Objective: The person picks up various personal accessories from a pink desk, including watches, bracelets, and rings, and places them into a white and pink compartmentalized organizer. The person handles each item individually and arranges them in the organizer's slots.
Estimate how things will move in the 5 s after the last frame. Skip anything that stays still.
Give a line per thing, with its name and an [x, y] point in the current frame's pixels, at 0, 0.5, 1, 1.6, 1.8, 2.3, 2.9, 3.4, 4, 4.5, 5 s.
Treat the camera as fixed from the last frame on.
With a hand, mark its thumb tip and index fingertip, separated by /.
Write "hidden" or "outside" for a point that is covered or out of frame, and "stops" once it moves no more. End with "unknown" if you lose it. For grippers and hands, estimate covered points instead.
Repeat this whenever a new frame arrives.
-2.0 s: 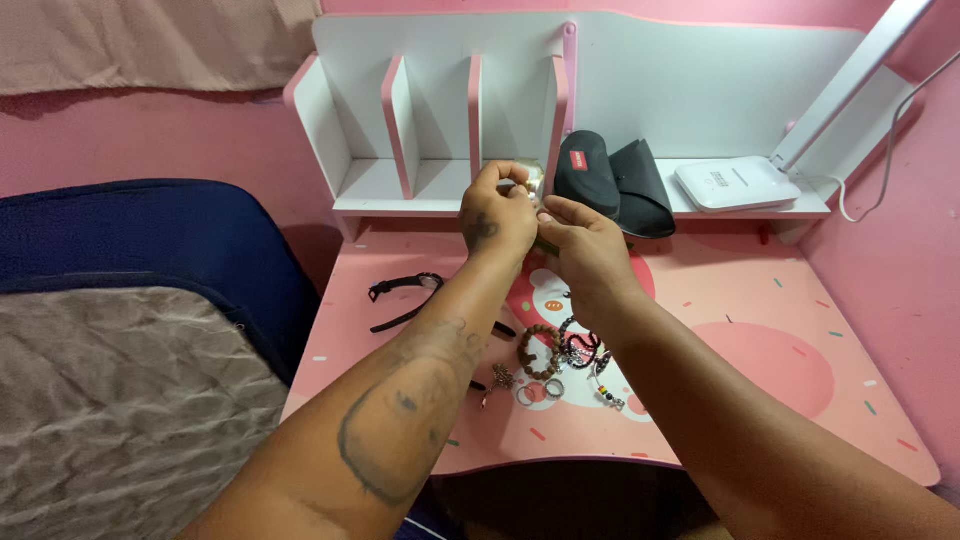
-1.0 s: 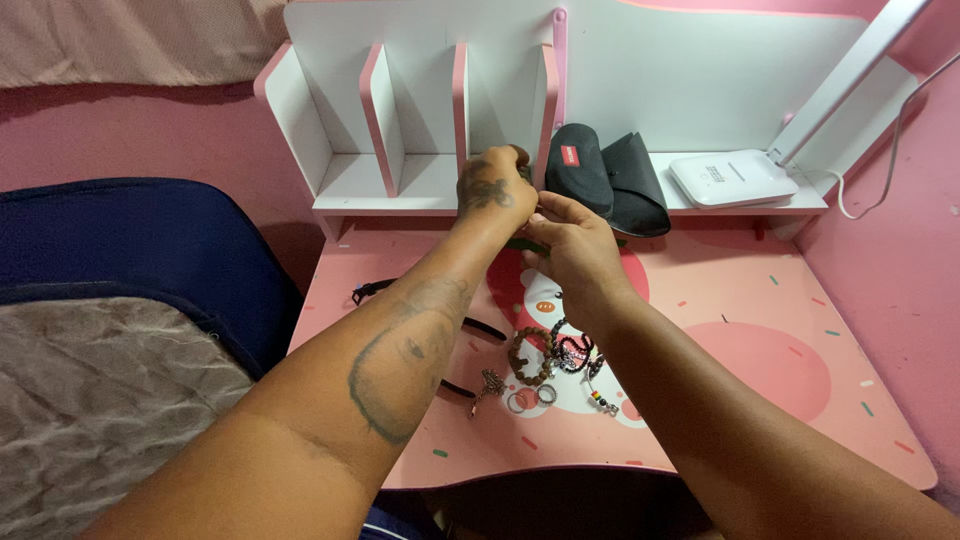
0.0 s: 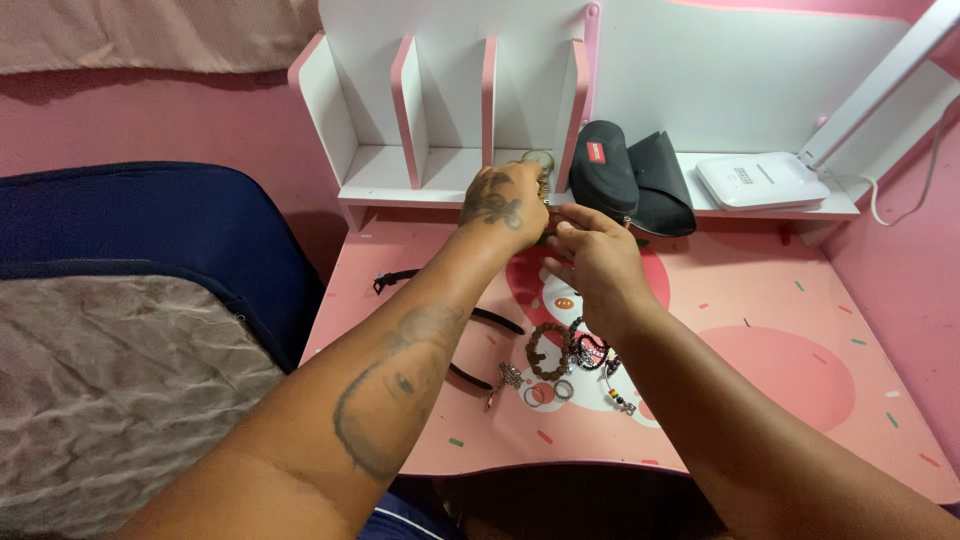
black fitness band: [495, 320] [495, 320] [495, 320] [495, 320] [495, 320] [457, 364] [502, 320] [529, 294] [528, 217] [532, 147] [524, 145]
left hand: [536, 196]/[537, 184] [549, 202]/[539, 184] [545, 187]/[545, 175] [545, 198]/[544, 186] [516, 242]/[517, 231] [434, 331]/[435, 316] [498, 277]/[479, 264] [530, 265]/[522, 234] [525, 198]/[510, 202] [533, 160]/[512, 155] [524, 168]/[506, 159]
right hand: [564, 224]/[553, 208] [562, 227]/[545, 212] [552, 229]/[540, 211] [568, 239]/[569, 223] [569, 256]/[569, 239] [557, 313]/[559, 301] [523, 293]/[520, 264] [554, 249]/[530, 249] [543, 222]/[543, 202] stops

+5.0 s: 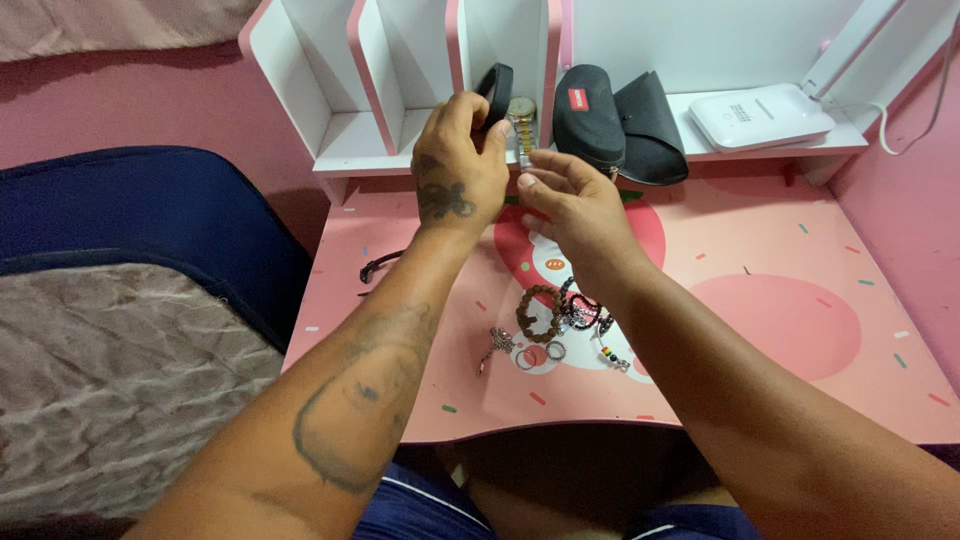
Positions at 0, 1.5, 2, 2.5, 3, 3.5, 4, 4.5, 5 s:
black fitness band: [495, 93] [435, 130] [421, 136] stops
black digital watch: [381, 264] [381, 264] [381, 264] [416, 272] [465, 271] [443, 262] [382, 249] [324, 219] [428, 233]
left hand: [504, 124]/[485, 115] [420, 153]/[436, 140] [397, 258]/[393, 238] [425, 261]/[421, 261] [480, 250]/[468, 239] [470, 253]/[457, 237] [430, 245]/[424, 232] [367, 223]/[366, 210] [457, 242]/[448, 208]
right hand: [527, 177]/[528, 155] [486, 196]/[487, 178] [501, 223]/[502, 205] [475, 263]/[485, 246] [504, 234]/[501, 214] [497, 230]/[489, 212] [448, 225]/[442, 205] [417, 243]/[414, 225] [539, 206]/[538, 201]

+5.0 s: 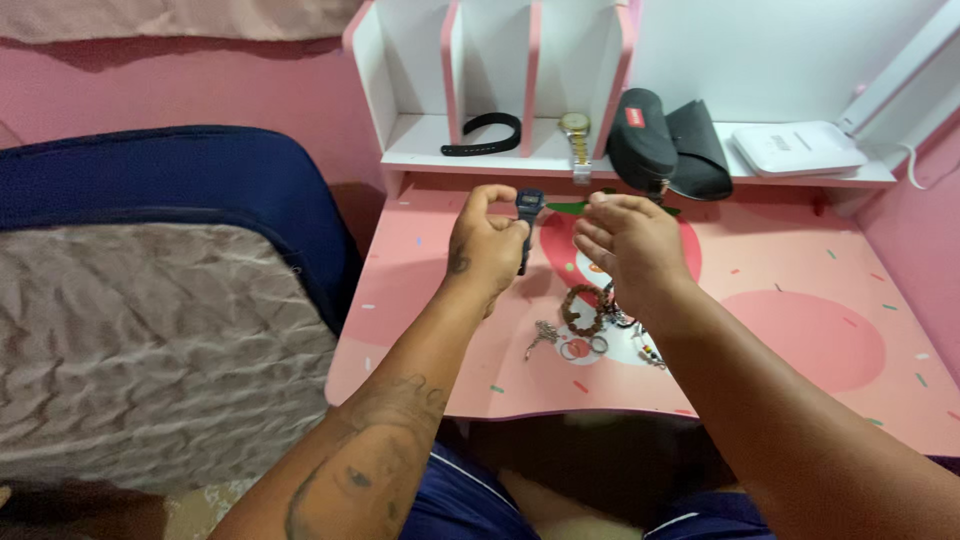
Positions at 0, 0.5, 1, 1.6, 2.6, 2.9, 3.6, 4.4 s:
black digital watch: [530, 202] [653, 181] [673, 174] [585, 165] [557, 129] [557, 130] [548, 131] [546, 139]
left hand: [523, 227]/[514, 197] [633, 197]/[611, 143] [651, 179]/[626, 130] [575, 193]/[580, 179] [568, 169]/[561, 136] [552, 166]/[562, 149] [556, 170]/[553, 149] [567, 321]/[573, 316]
right hand: [601, 200]/[597, 197] [719, 182]/[713, 202] [738, 180]/[714, 180] [701, 204]/[674, 225] [623, 208]/[619, 216] [624, 206]/[621, 212] [630, 209]/[626, 215] [627, 296]/[615, 290]

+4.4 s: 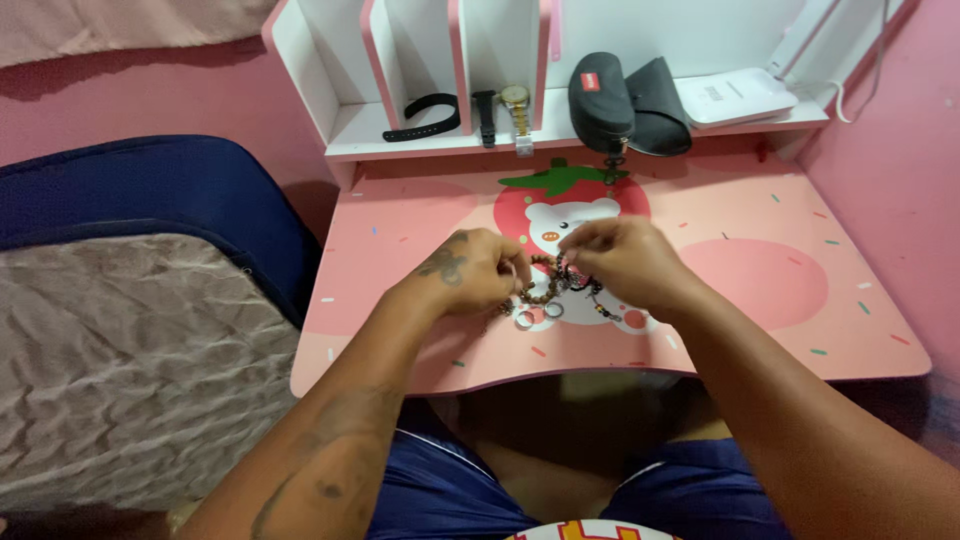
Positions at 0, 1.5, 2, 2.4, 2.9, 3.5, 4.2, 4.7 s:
silver ring: [525, 320] [489, 212] hidden hidden hidden hidden hidden hidden
silver ring: [554, 310] [504, 212] hidden hidden hidden hidden [374, 132] [370, 143]
left hand: [514, 286]/[521, 281] [496, 216]/[499, 200] [531, 171]/[533, 162] [561, 129]/[557, 125] [540, 127]/[532, 128] [360, 135]/[358, 138] [367, 138]/[370, 140] [354, 146]/[353, 147]
right hand: [572, 256]/[561, 252] [507, 214]/[508, 205] [549, 170]/[548, 164] [570, 207]/[570, 205] [566, 200]/[567, 200] [473, 201]/[476, 205] [462, 208]/[466, 211] [456, 202]/[459, 206]

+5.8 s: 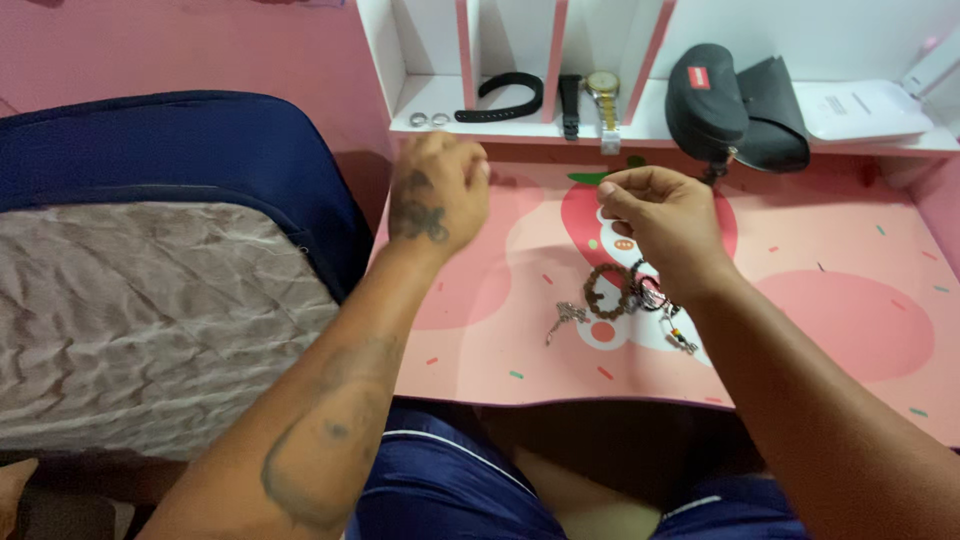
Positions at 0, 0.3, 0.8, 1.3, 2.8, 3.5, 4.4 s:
silver chain: [569, 315] [569, 315] [580, 317] [572, 263] [594, 188] [540, 169] hidden
left hand: [481, 169]/[481, 166] [560, 285]/[561, 279] [583, 300]/[576, 295] [584, 186]/[592, 172] [594, 191]/[603, 207] [524, 149]/[533, 154] [439, 59]/[441, 52]
right hand: [605, 185]/[604, 189] [653, 235]/[649, 234] [627, 277]/[624, 258] [577, 252]/[568, 222] [606, 162]/[607, 152] [562, 168]/[555, 169] [487, 132]/[479, 135]

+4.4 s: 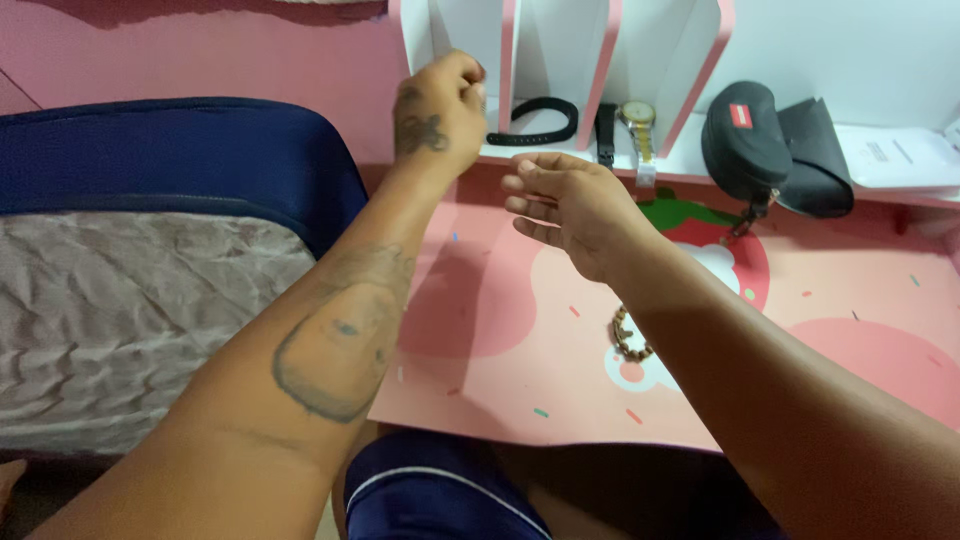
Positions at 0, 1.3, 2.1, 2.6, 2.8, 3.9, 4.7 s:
small silver chain bracelet: [683, 337] [683, 337] [683, 337] [683, 337] [683, 337] [683, 284] [654, 238]
left hand: [478, 86]/[480, 79] [480, 112]/[486, 104] [483, 120]/[492, 121] [636, 317]/[636, 310] [673, 355]/[671, 348] [676, 273]/[659, 273] [646, 234]/[634, 234]
right hand: [528, 165]/[517, 167] [615, 211]/[611, 211] [665, 221]/[659, 218] [696, 340]/[689, 328] [689, 345]/[687, 334] [695, 282]/[676, 273] [676, 228]/[652, 229]

